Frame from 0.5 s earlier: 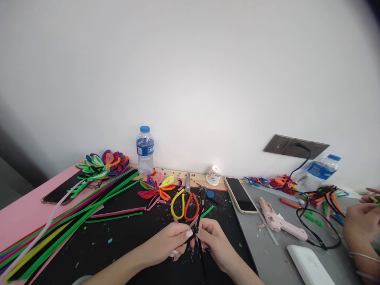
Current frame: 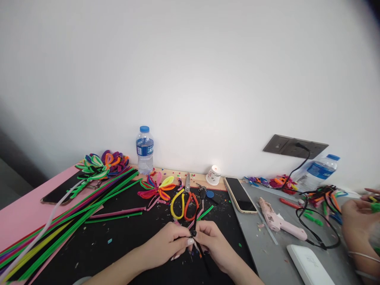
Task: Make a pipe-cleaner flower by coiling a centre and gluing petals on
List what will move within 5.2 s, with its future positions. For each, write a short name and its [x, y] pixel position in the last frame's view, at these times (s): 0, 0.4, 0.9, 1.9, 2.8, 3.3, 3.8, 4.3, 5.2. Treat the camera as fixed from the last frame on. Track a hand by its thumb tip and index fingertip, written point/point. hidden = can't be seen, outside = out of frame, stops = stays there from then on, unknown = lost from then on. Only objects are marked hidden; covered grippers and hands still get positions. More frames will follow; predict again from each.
black pipe cleaner: [194, 233] [195, 232] [194, 232] [195, 235] [196, 235] [194, 233] [193, 233] [191, 212] [189, 223]
left hand: [192, 239]/[189, 254] [191, 236]/[184, 253] [192, 232]/[188, 245] [194, 237]/[189, 249] [193, 242]/[191, 255] [192, 241]/[189, 259] [190, 238]/[185, 257] [186, 215]/[191, 220] [189, 220]/[189, 218]
right hand: [193, 232]/[198, 244] [194, 226]/[200, 241] [198, 237]/[192, 229] [196, 235]/[194, 239] [196, 236]/[196, 246] [192, 237]/[198, 248] [192, 234]/[199, 244] [201, 220]/[201, 208] [191, 236]/[190, 232]

